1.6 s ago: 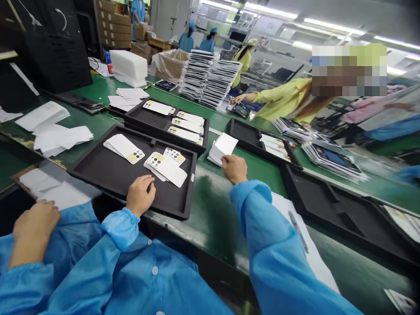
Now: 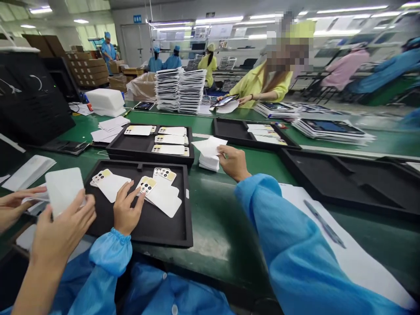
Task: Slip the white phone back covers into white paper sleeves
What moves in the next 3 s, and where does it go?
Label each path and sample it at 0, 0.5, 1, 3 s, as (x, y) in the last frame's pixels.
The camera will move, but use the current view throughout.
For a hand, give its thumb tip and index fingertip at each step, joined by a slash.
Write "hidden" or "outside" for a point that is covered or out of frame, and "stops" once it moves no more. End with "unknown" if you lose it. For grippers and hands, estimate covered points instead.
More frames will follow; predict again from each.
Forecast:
white paper sleeve: (210, 146) (169, 266) (144, 232) (126, 209)
white phone back cover: (160, 196) (160, 196) (159, 198) (145, 184)
right hand: (219, 156)/(212, 156) (181, 244)/(180, 261) (151, 195)/(156, 187) (135, 190)/(156, 159)

